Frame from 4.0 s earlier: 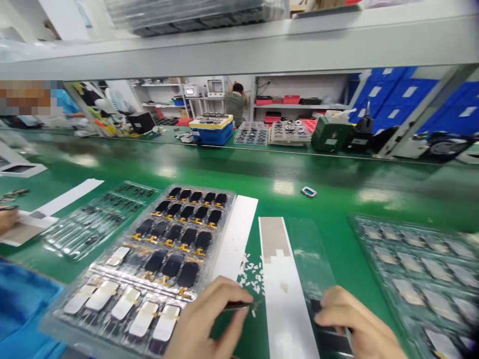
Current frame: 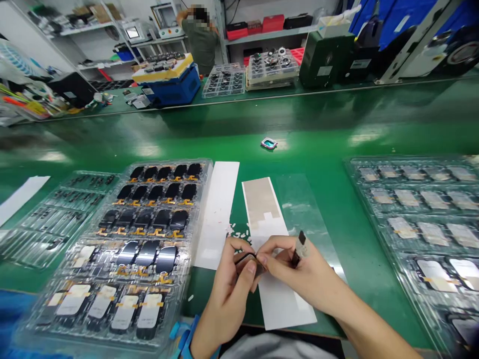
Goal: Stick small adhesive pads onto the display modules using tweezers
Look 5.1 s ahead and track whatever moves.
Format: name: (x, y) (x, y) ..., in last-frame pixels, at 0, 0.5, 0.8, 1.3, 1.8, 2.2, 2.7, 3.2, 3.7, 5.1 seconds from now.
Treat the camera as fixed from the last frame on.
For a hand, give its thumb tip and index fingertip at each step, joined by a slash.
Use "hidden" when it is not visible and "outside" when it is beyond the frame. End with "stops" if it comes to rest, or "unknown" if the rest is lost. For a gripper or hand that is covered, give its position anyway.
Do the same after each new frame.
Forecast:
black tweezers with tape wrap: (299, 249) (304, 259) (302, 258) (334, 221) (321, 240) (321, 244) (329, 248) (345, 263) (343, 262) (376, 268)
display module with orange flex cable: (246, 260) (248, 259) (248, 258) (264, 271) (266, 271) (261, 268) (263, 263) (268, 259) stops
white backing sheet with gray adhesive pads: (275, 251) (275, 251) (275, 251) (275, 251) (272, 247) (269, 249) (271, 248) (270, 242) stops
small gray adhesive pad: hidden hidden hidden (273, 248) (273, 248) (273, 248) (274, 246) (272, 258) (272, 259) (276, 261)
left hand: (251, 257)/(252, 261) (253, 256)/(253, 255) (254, 255)/(253, 255) (262, 274)/(271, 268) (268, 279)/(281, 272) (264, 276)/(276, 262) (263, 267)/(272, 260) (261, 246)/(264, 247) (261, 244)/(266, 249) (268, 249)/(264, 256)
right hand: (254, 258)/(257, 270) (258, 253)/(257, 263) (258, 252)/(257, 262) (317, 222)/(301, 241) (293, 240)/(295, 246) (292, 241)/(297, 247) (300, 240)/(305, 244) (311, 252)/(318, 258) (308, 251)/(315, 258) (345, 252)/(351, 257)

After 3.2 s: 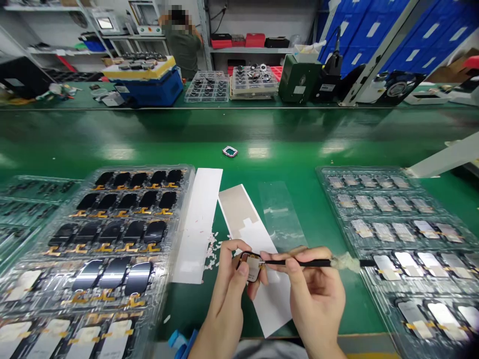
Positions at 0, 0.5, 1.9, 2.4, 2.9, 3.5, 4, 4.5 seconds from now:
black tweezers with tape wrap: (318, 263) (316, 263) (342, 265) (344, 260) (342, 258) (401, 290) (345, 305) (333, 288)
display module with orange flex cable: (251, 266) (251, 265) (250, 266) (293, 282) (290, 280) (279, 272) (259, 262) (258, 255)
left hand: (244, 254)/(247, 254) (244, 252)/(248, 256) (250, 257)/(247, 263) (292, 286)/(303, 285) (292, 283)/(301, 285) (286, 275)/(294, 272) (262, 262)/(274, 234) (261, 261)/(267, 227)
right hand: (289, 256)/(296, 261) (287, 255)/(293, 261) (318, 253)/(322, 258) (320, 258)/(322, 260) (317, 258)/(321, 260) (363, 277)/(374, 284) (302, 279)/(318, 291) (297, 267)/(308, 276)

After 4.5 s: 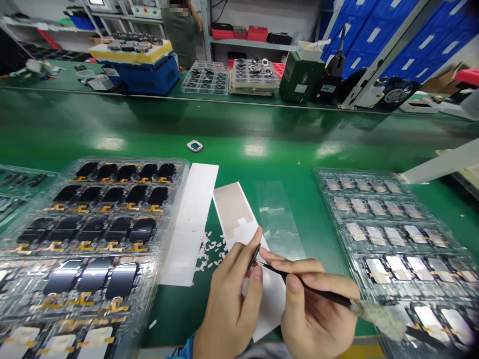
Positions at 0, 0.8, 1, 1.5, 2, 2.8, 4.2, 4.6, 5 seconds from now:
black tweezers with tape wrap: (333, 298) (332, 296) (331, 296) (330, 301) (334, 297) (345, 297) hidden hidden hidden
display module with orange flex cable: (253, 258) (253, 257) (253, 258) (254, 257) (254, 260) (252, 256) (16, 285) stops
left hand: (256, 264)/(264, 229) (255, 263)/(262, 228) (254, 263)/(262, 228) (254, 261)/(263, 227) (256, 263)/(265, 229) (253, 261)/(259, 231) outside/(2, 273) outside (66, 277)/(73, 268)

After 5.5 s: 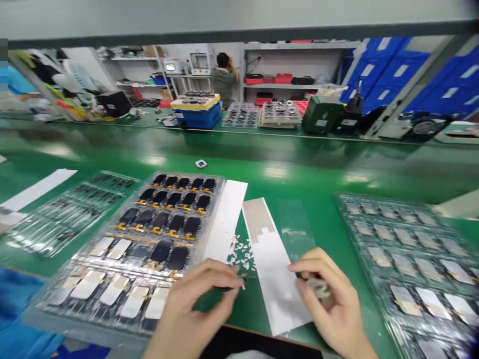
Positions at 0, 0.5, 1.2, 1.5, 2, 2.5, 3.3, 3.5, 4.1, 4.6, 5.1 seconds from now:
black tweezers with tape wrap: (314, 285) (294, 299) (286, 259) (279, 246) (293, 247) (293, 249) (299, 216) (285, 218) (285, 218) (328, 258) (328, 261)
display module with orange flex cable: (227, 287) (261, 265) (250, 260) (248, 255) (256, 265) (255, 262) (265, 257) (267, 257) (268, 255) (263, 249) (267, 253)
small gray adhesive pad: hidden hidden hidden hidden hidden hidden hidden (263, 231) (260, 230) (272, 246) (271, 253)
left hand: (225, 281)/(235, 281) (271, 260)/(272, 267) (259, 253)/(259, 258) (251, 249)/(252, 254) (260, 257)/(255, 262) (260, 260)/(259, 262) (266, 258)/(271, 257) (267, 258)/(273, 253) (266, 256)/(271, 248) (260, 238)/(264, 240) (264, 241)/(266, 245)
right hand: (297, 276)/(290, 270) (281, 265)/(278, 261) (281, 251)/(279, 258) (278, 250)/(268, 248) (263, 253)/(264, 265) (261, 256)/(264, 264) (288, 214)/(281, 227) (270, 217)/(274, 220) (272, 217)/(278, 220) (304, 246)/(307, 251) (302, 250)/(304, 256)

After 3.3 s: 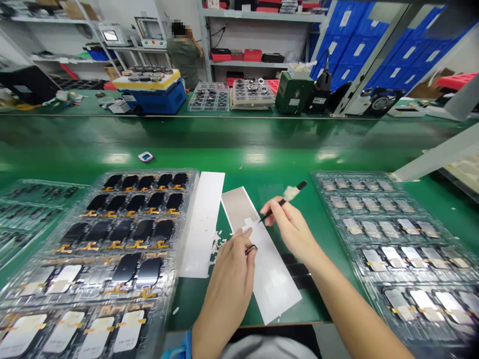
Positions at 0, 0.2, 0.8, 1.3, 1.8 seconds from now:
black tweezers with tape wrap: (281, 202) (267, 206) (267, 206) (313, 244) (313, 246)
small gray adhesive pad: hidden (246, 223) (242, 223) (255, 240) (255, 247)
left hand: (252, 251)/(256, 249) (252, 250)/(258, 243) (252, 248)/(256, 239) (243, 234)/(247, 234) (247, 236)/(250, 239)
right hand: (270, 202)/(263, 216) (251, 208)/(257, 209) (253, 207)/(260, 209) (289, 235)/(291, 240) (287, 239)/(289, 245)

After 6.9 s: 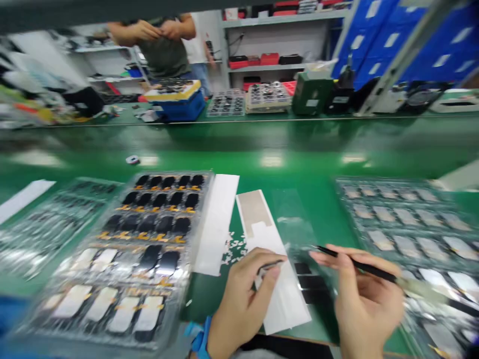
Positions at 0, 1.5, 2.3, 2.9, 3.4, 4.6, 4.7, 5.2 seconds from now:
black tweezers with tape wrap: (382, 274) (357, 268) (273, 297) (290, 279) (285, 255) (287, 255) (282, 254) (279, 213)
display module with orange flex cable: (271, 266) hidden (117, 267) stops
display module with orange flex cable: (149, 258) hidden (247, 267) (233, 262) (234, 264) (241, 263) (241, 262) (257, 259)
left hand: (274, 273)/(288, 265) (132, 263)/(145, 228) (256, 261)/(260, 265) (240, 255)/(246, 259) (233, 256)/(235, 260) (244, 257)/(246, 260) (245, 255)/(245, 258) (258, 260)/(267, 251)
right hand: (337, 254)/(353, 261) (320, 256)/(334, 259) (268, 263)/(262, 262) (274, 251)/(271, 258) (255, 246)/(252, 245) (248, 257)/(252, 266) (248, 254)/(252, 264) (262, 216)/(268, 218)

